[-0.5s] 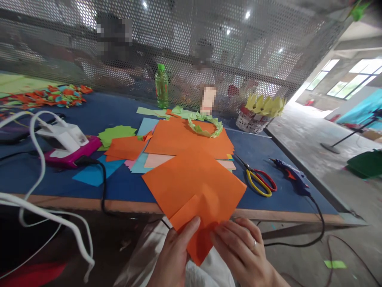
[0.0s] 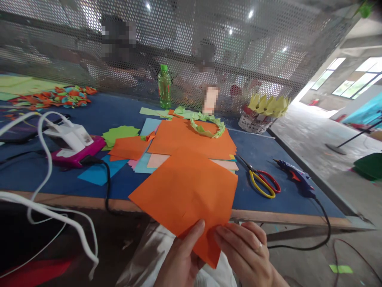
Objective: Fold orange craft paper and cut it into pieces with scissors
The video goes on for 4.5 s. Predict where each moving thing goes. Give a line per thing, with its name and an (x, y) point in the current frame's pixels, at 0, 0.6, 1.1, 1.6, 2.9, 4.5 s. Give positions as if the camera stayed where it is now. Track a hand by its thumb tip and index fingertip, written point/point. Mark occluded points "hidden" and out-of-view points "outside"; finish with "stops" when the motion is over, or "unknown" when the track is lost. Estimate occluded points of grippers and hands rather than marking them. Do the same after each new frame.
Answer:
large orange paper sheet: (190, 196) (192, 196) (192, 193) (193, 189) (190, 178) (194, 198)
small orange paper rectangle: (202, 231) hidden hidden hidden hidden (235, 160)
left hand: (205, 220)/(208, 215) (188, 242)/(216, 212) (188, 230)/(213, 216) (188, 219)/(211, 211) (216, 216)/(223, 192) (161, 152)/(157, 139)
right hand: (231, 246)/(216, 239) (243, 217)/(233, 225) (243, 216)/(234, 220) (241, 211)/(236, 213) (231, 197)/(233, 203) (243, 173)/(241, 175)

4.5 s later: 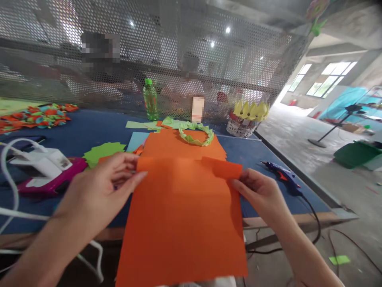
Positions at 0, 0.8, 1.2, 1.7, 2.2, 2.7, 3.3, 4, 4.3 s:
large orange paper sheet: (185, 215) (185, 213) (186, 213) (184, 214) (184, 212) (183, 209) (183, 206) (183, 203) (182, 202)
small orange paper rectangle: (223, 169) (213, 176) (214, 178) (207, 182) stops
left hand: (147, 170)/(143, 156) (203, 244)/(208, 208) (203, 243)/(207, 209) (208, 226)/(208, 203) (208, 229)/(206, 199) (206, 227)/(206, 198) (205, 228)/(205, 198) (206, 228)/(205, 198) (205, 225)/(205, 196)
right hand: (232, 183)/(231, 183) (222, 178)/(228, 183) (224, 173)/(224, 175) (217, 181)/(223, 187) (216, 181)/(223, 186) (217, 180)/(223, 186) (217, 181)/(216, 173) (215, 177)/(222, 183) (215, 176)/(218, 183)

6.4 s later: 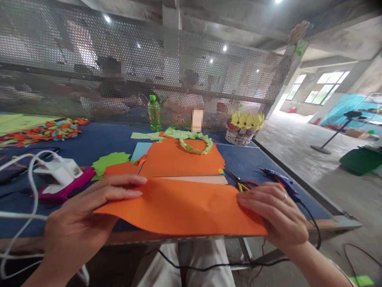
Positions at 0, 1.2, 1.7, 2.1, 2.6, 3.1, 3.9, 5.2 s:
large orange paper sheet: (185, 207) (182, 191) (182, 189) stops
small orange paper rectangle: (239, 212) (210, 198) (208, 195) stops
left hand: (131, 197)/(140, 199) (199, 230)/(211, 206) (196, 228)/(206, 202) (196, 228)/(204, 202) (196, 228)/(204, 203) (197, 228)/(205, 207) (196, 229)/(205, 206) (194, 225)/(206, 206)
right hand: (257, 207)/(241, 202) (218, 202)/(222, 206) (218, 199)/(223, 203) (215, 198)/(222, 202) (214, 199)/(223, 201) (214, 199)/(222, 199) (217, 191)/(219, 198) (218, 190)/(221, 199)

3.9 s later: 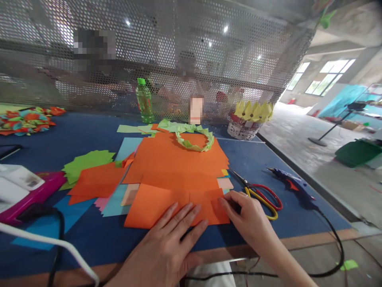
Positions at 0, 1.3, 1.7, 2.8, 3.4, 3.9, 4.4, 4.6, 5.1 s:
left hand: (196, 251)/(208, 221) (194, 247)/(208, 222) (194, 248)/(208, 222) (197, 248)/(207, 222) (203, 260)/(208, 222) (206, 265)/(209, 221) (206, 269)/(209, 222) (209, 271)/(209, 222) (200, 280)/(199, 221)
right hand: (222, 200)/(223, 209) (223, 199)/(226, 209) (224, 199)/(226, 207) (222, 200)/(223, 204) (223, 200)/(224, 204) (213, 214)/(224, 207) (236, 211)/(237, 206) (220, 228)/(210, 211) (190, 264)/(196, 215)

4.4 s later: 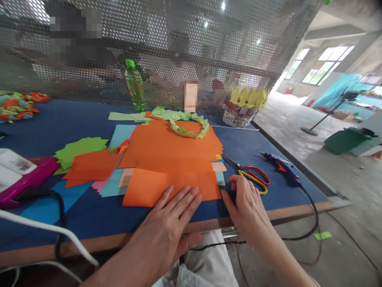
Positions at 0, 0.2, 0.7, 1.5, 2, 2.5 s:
large orange paper sheet: (173, 179) (172, 179) (174, 182) (173, 181) (177, 180) (182, 181)
small orange paper rectangle: (202, 187) (200, 187) (198, 185) (198, 186) (202, 185) (219, 188)
left hand: (199, 236)/(202, 199) (202, 237)/(202, 199) (193, 244)/(193, 199) (133, 249)/(135, 205) (138, 236)/(137, 204) (149, 197)/(146, 170)
right hand: (227, 189)/(229, 185) (212, 202)/(203, 188) (185, 232)/(190, 191) (185, 230)/(189, 193) (186, 225)/(190, 194) (210, 211)/(209, 194)

